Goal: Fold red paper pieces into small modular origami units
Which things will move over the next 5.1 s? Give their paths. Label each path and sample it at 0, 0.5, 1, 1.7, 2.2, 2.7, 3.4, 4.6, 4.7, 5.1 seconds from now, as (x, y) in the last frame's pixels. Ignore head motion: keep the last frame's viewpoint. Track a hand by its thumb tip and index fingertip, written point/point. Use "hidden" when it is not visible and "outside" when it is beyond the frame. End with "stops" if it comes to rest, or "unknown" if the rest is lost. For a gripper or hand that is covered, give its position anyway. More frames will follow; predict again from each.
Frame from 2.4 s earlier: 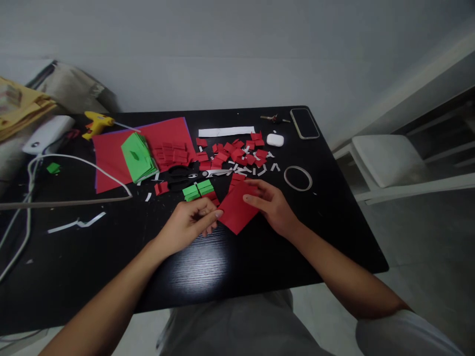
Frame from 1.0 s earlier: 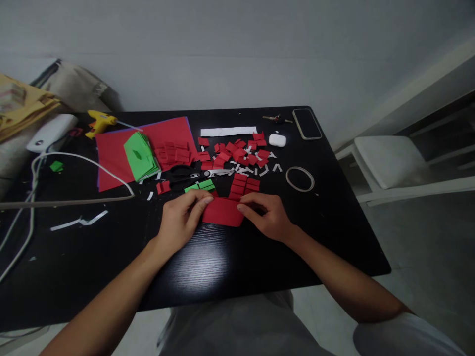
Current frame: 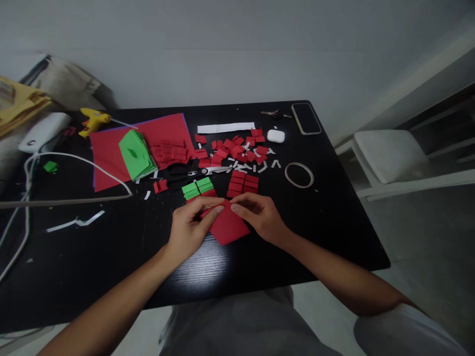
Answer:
folded red paper sheet: (228, 223) (227, 227) (226, 233) (222, 238) (225, 227) (231, 235) (213, 212) stops
left hand: (221, 208)/(223, 202) (223, 209)/(226, 204) (225, 212)/(228, 206) (226, 214)/(228, 209) (223, 210)/(226, 208) (226, 213)/(225, 216) (197, 191)/(196, 195) stops
right hand: (230, 208)/(229, 206) (230, 209)/(230, 209) (231, 212)/(232, 212) (233, 211)/(233, 212) (231, 212)/(231, 208) (229, 218)/(229, 213) (231, 216)/(237, 206) (236, 203)/(242, 198) (236, 203)/(245, 196) (235, 205)/(239, 199)

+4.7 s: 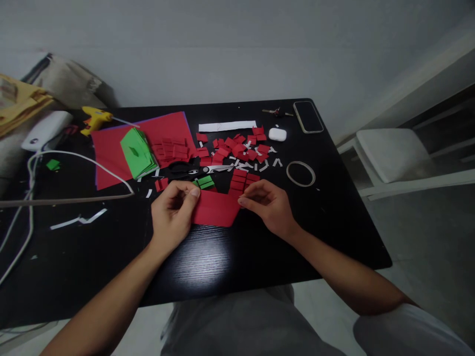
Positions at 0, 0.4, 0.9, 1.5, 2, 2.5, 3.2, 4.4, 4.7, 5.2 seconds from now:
folded red paper sheet: (215, 209) (217, 209) (218, 208) (232, 220) (227, 225) (224, 230) (226, 229) (223, 247) (225, 242) (225, 242)
left hand: (197, 189)/(197, 192) (198, 189)/(198, 193) (199, 192)/(199, 193) (214, 207)/(213, 205) (223, 211)/(221, 217) (223, 213)/(217, 220) (222, 214)/(221, 219) (228, 215)/(223, 221) (224, 211)/(221, 217) (224, 213)/(221, 219)
right hand: (237, 201)/(246, 194) (236, 204)/(241, 197) (239, 199)/(241, 197) (240, 197)/(242, 200) (233, 207)/(235, 208) (232, 208)/(234, 211) (233, 207)/(235, 210) (227, 221)/(228, 224) (229, 219)/(230, 221) (230, 218)/(231, 221)

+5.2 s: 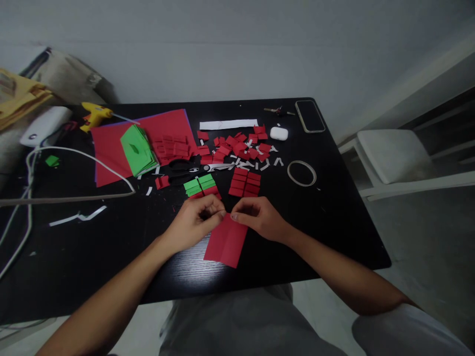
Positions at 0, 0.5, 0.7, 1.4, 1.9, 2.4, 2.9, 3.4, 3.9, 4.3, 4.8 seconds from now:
folded red paper sheet: (226, 240) (226, 244) (221, 237) (216, 238) (220, 235) (222, 234) (224, 229) (230, 222) (224, 212) (227, 210) (229, 209)
left hand: (224, 212)/(221, 217) (227, 215)/(224, 220) (222, 208)/(218, 216) (223, 205)/(220, 214) (224, 205)/(220, 214) (223, 209)/(222, 216) (222, 204)/(219, 212) (221, 203)/(218, 210) (210, 193)/(210, 199) stops
right hand: (230, 216)/(232, 219) (230, 218)/(232, 221) (233, 214)/(234, 216) (235, 218)/(229, 203) (239, 206)/(230, 204) (233, 209)/(236, 212) (228, 217)/(233, 216) (231, 212)/(232, 209) (238, 201)/(237, 200) (239, 199)/(240, 200) (240, 198)/(241, 199)

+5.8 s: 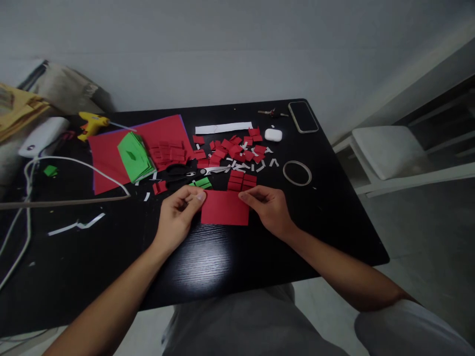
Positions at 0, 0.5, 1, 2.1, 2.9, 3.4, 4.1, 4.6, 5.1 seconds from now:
folded red paper sheet: (225, 208) (218, 213) (224, 245) (210, 240) (230, 239) (234, 233) (225, 233) (226, 227) (227, 226)
left hand: (210, 195)/(207, 199) (205, 192)/(204, 197) (226, 218)/(223, 225) (214, 214)/(213, 220) (203, 219)/(201, 225) (213, 214)/(218, 200) (216, 206)/(216, 208) (213, 199)/(215, 203) (204, 202)/(202, 205)
right hand: (237, 195)/(239, 197) (232, 209)/(237, 214) (228, 215)/(231, 217) (233, 216)/(237, 217) (230, 215)/(234, 218) (232, 207)/(235, 211) (229, 208)/(232, 213) (230, 205)/(233, 210) (231, 205)/(234, 209)

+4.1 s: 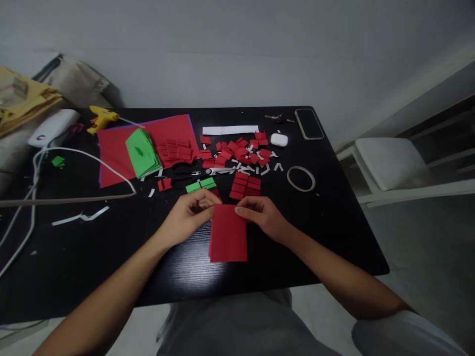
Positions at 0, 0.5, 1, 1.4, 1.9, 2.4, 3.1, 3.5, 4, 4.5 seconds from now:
folded red paper sheet: (229, 233) (230, 228) (230, 227) (229, 229) (232, 229) (231, 226) (229, 207) (234, 229) (225, 237) (225, 246)
left hand: (221, 206)/(220, 208) (219, 199)/(220, 203) (209, 202)/(206, 204) (216, 215)/(226, 201) (217, 215)/(226, 203) (219, 207)/(219, 205) (222, 205)/(212, 196) (219, 205)/(222, 210) (227, 215)/(226, 217) (228, 223)/(227, 227)
right hand: (234, 209)/(236, 214) (235, 206)/(237, 211) (236, 206)/(238, 210) (235, 207)/(236, 211) (235, 205)/(237, 210) (241, 196)/(234, 210) (237, 206)/(252, 196) (245, 208)/(236, 207) (230, 218)/(231, 215) (231, 226)/(232, 225)

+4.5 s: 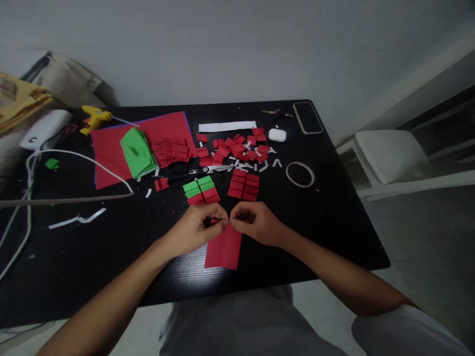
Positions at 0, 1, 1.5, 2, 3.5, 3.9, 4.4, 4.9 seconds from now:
folded red paper sheet: (223, 245) (220, 241) (233, 235) (230, 246) (233, 240) (232, 235) (228, 231) (227, 206)
left hand: (227, 221)/(225, 225) (224, 218)/(222, 222) (207, 215)/(206, 217) (225, 224)/(223, 228) (208, 219)/(205, 224) (214, 216)/(222, 202) (218, 210)/(217, 209) (220, 202)/(214, 192)
right hand: (229, 224)/(230, 224) (228, 220)/(229, 222) (236, 211)/(239, 213) (230, 223)/(232, 224) (235, 213)/(238, 215) (236, 208)/(239, 212) (233, 203)/(232, 211) (235, 204)/(242, 192)

